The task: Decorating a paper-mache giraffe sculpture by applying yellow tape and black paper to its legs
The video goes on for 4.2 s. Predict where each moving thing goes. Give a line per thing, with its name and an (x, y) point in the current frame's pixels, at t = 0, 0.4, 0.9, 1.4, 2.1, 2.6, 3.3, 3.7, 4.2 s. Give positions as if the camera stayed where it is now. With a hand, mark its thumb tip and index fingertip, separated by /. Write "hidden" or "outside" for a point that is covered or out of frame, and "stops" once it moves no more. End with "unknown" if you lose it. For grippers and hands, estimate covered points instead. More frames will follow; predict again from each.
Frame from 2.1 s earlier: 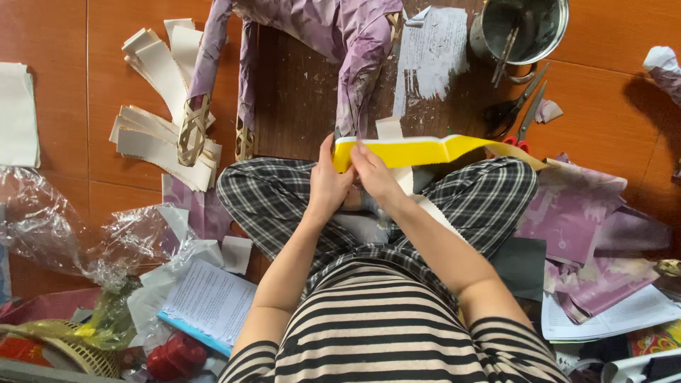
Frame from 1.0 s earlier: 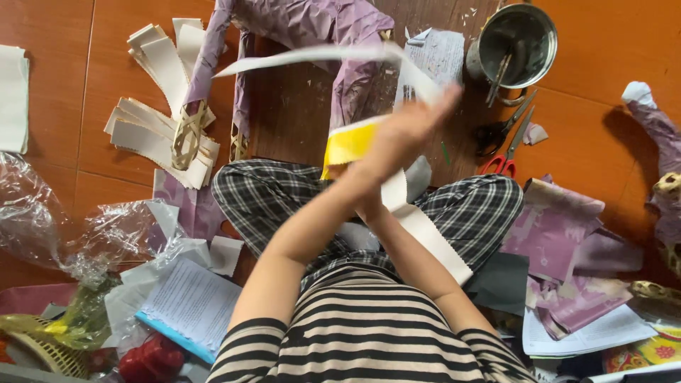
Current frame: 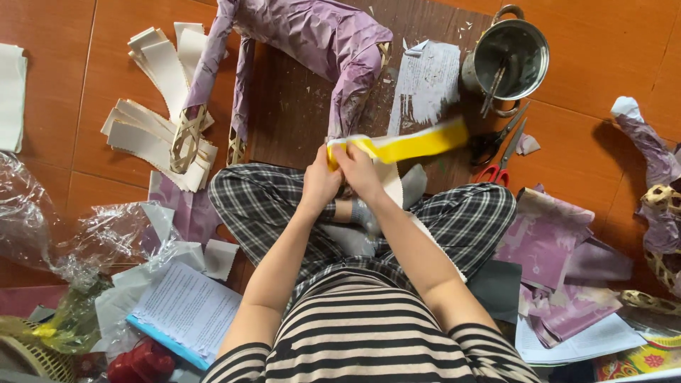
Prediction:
purple paper-covered bamboo giraffe: (311, 37) (306, 34) (295, 39) (297, 32) (303, 35) (296, 33) (294, 30) (299, 32) (296, 36)
yellow paper strip with white back: (396, 147) (317, 127) (292, 103) (362, 135) (353, 146) (307, 133) (357, 135) (350, 135) (325, 136)
left hand: (348, 163)/(328, 146) (316, 136)/(268, 108) (292, 50)/(263, 37) (340, 135)/(317, 99) (338, 151)/(321, 123) (290, 104)/(262, 73) (352, 129)/(322, 102) (343, 135)/(322, 112) (348, 147)/(311, 104)
right hand: (332, 147)/(335, 157) (324, 132)/(326, 138) (317, 147)/(356, 107) (359, 135)/(361, 131) (321, 127)/(328, 139) (321, 110)/(321, 125) (354, 127)/(353, 129) (356, 136)/(350, 131) (334, 92)/(310, 97)

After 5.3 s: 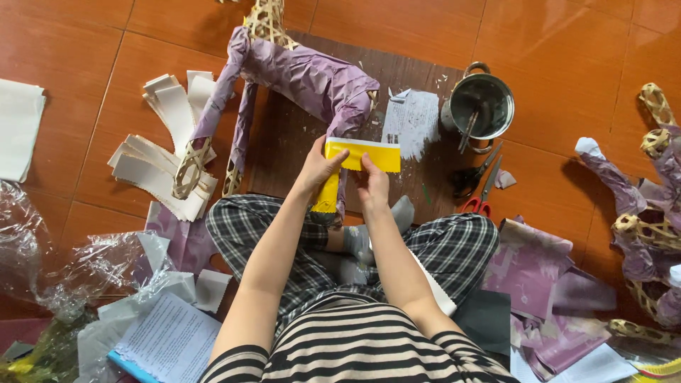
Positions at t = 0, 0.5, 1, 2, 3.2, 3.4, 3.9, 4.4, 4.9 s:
yellow paper strip with white back: (343, 160) (338, 159) (333, 176) (324, 178) (332, 171) stops
thin glue stick: (468, 130) (468, 130) (468, 130) (468, 130) (429, 157) (362, 149) (350, 162) (338, 138) (485, 114)
left hand: (354, 150)/(333, 134) (349, 157)/(327, 134) (351, 168)/(331, 136) (320, 129)/(322, 127) (321, 119)/(326, 114) (319, 120)/(328, 113) (293, 125)/(320, 121) (291, 124)/(322, 117) (302, 114)/(335, 114)
right hand: (363, 149)/(364, 152) (364, 153)/(369, 150) (332, 125)/(336, 146) (403, 132)/(416, 128) (432, 172)/(429, 156) (386, 180)/(378, 164) (365, 186)/(356, 170) (360, 173)/(355, 156) (494, 132)/(490, 128)

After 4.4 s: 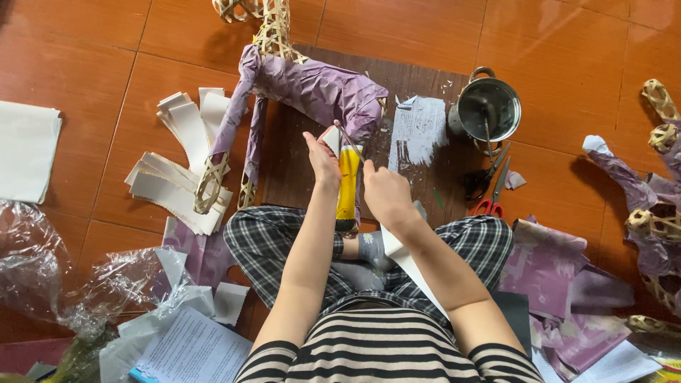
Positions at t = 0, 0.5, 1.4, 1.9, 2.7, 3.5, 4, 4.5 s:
purple paper-covered bamboo giraffe: (314, 89) (314, 87) (315, 85) (317, 87) (312, 90) (318, 92) (381, 52) (369, 56)
yellow paper strip with white back: (347, 181) (350, 179) (350, 180) (350, 177) (346, 176) (345, 177) (442, 113) (445, 113)
thin glue stick: (352, 146) (494, 115) (485, 133) stops
black paper sheet: (513, 319) (513, 319) (513, 319) (513, 319) (513, 319) (513, 319) (513, 319) (496, 320)
left hand: (303, 134)/(333, 126) (316, 124)/(347, 123) (313, 130)/(320, 118) (357, 153)/(341, 138) (346, 155)/(336, 137) (190, 194)/(184, 183) (307, 178)/(295, 168) (306, 159)/(320, 161)
right hand: (375, 180)/(369, 163) (503, 133)/(498, 129) (345, 135)/(357, 136) (346, 133)/(358, 136) (345, 140)/(341, 133) (350, 244)/(342, 198) (450, 178)/(456, 165) (507, 316)/(527, 318)

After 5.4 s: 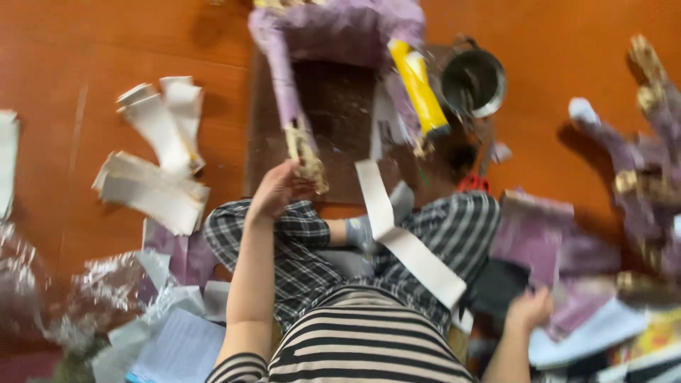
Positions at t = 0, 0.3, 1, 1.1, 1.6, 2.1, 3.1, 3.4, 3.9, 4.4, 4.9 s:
black paper sheet: (498, 287) (495, 283) (504, 205) (456, 195) (380, 193) (351, 177) (330, 177) (347, 158) stops
red-handled scissors: (477, 179) (477, 179) (477, 179) (477, 179) (477, 179) (477, 179) (477, 179) (495, 150) (490, 146) (528, 157) (357, 195)
left hand: (301, 162)/(311, 166) (285, 170)/(290, 178) (361, 199)/(365, 199) (377, 208)/(380, 201) (357, 200)/(353, 188) (326, 195)/(319, 190) (311, 178)/(310, 178) (312, 186)/(304, 178) (309, 157)/(306, 153) (317, 157)/(318, 154) (278, 177)/(282, 172)
right hand: (530, 291)/(540, 283) (461, 280)/(482, 278) (513, 210)/(514, 214) (464, 196)/(463, 196) (426, 166)/(418, 169) (361, 179)/(366, 178) (364, 171)/(365, 174) (469, 157)/(473, 157) (476, 172)/(502, 143) (505, 166)/(512, 153) (340, 210)/(349, 189)

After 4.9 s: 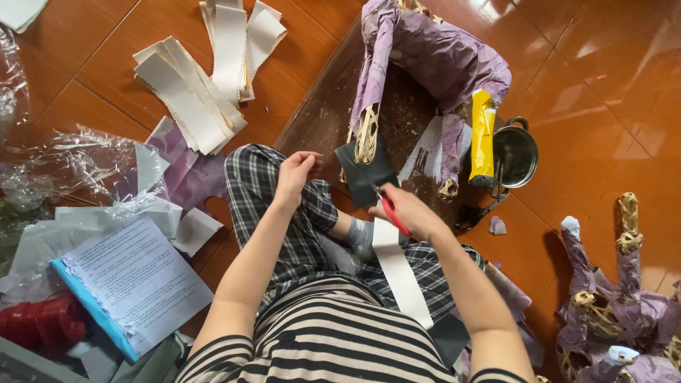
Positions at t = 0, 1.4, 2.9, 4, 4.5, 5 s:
purple paper-covered bamboo giraffe: (438, 55) (445, 71) (448, 58) (448, 58) (451, 59) (435, 62)
black paper sheet: (367, 172) (367, 172) (329, 170) (338, 140) (349, 143) (345, 154)
red-handled scissors: (388, 209) (405, 243) (495, 246) stops
left hand: (314, 156)/(318, 153) (386, 114)/(367, 87) (320, 155)/(308, 154) (361, 154)/(348, 148) (370, 132)/(353, 128) (367, 134)/(333, 114)
right hand: (365, 214)/(376, 199) (388, 245)/(396, 240) (352, 174)/(358, 163) (368, 130)/(370, 135) (361, 123)/(367, 123) (357, 130)/(361, 130)

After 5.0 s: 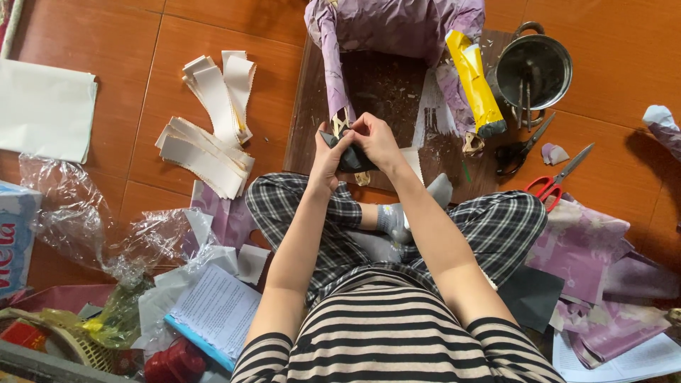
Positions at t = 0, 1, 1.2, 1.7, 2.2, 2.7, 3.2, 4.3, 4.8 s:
purple paper-covered bamboo giraffe: (392, 27) (388, 30) (394, 34) (400, 34) (395, 35) (391, 37) (407, 18) (389, 7) (394, 3)
black paper sheet: (349, 154) (361, 158) (367, 162) (353, 156) (348, 167) (346, 163) (346, 161) (333, 156) (333, 156)
long white strip with yellow face: (412, 165) (412, 165) (412, 165) (412, 165) (412, 165) (416, 228) (406, 219) (461, 182) (502, 183)
left hand: (354, 130)/(321, 123) (360, 131)/(317, 112) (368, 138)/(332, 121) (368, 133)/(342, 120) (361, 134)/(341, 120) (361, 140)/(338, 122) (359, 141)/(343, 125) (348, 133)/(332, 116) (346, 132)/(331, 115)
right hand: (344, 131)/(350, 128) (380, 132)/(372, 129) (371, 186)/(372, 175) (357, 158)/(361, 140) (355, 147)/(354, 128) (410, 181)/(425, 163) (396, 186)/(413, 167) (472, 172)/(465, 168) (541, 66)/(538, 66)

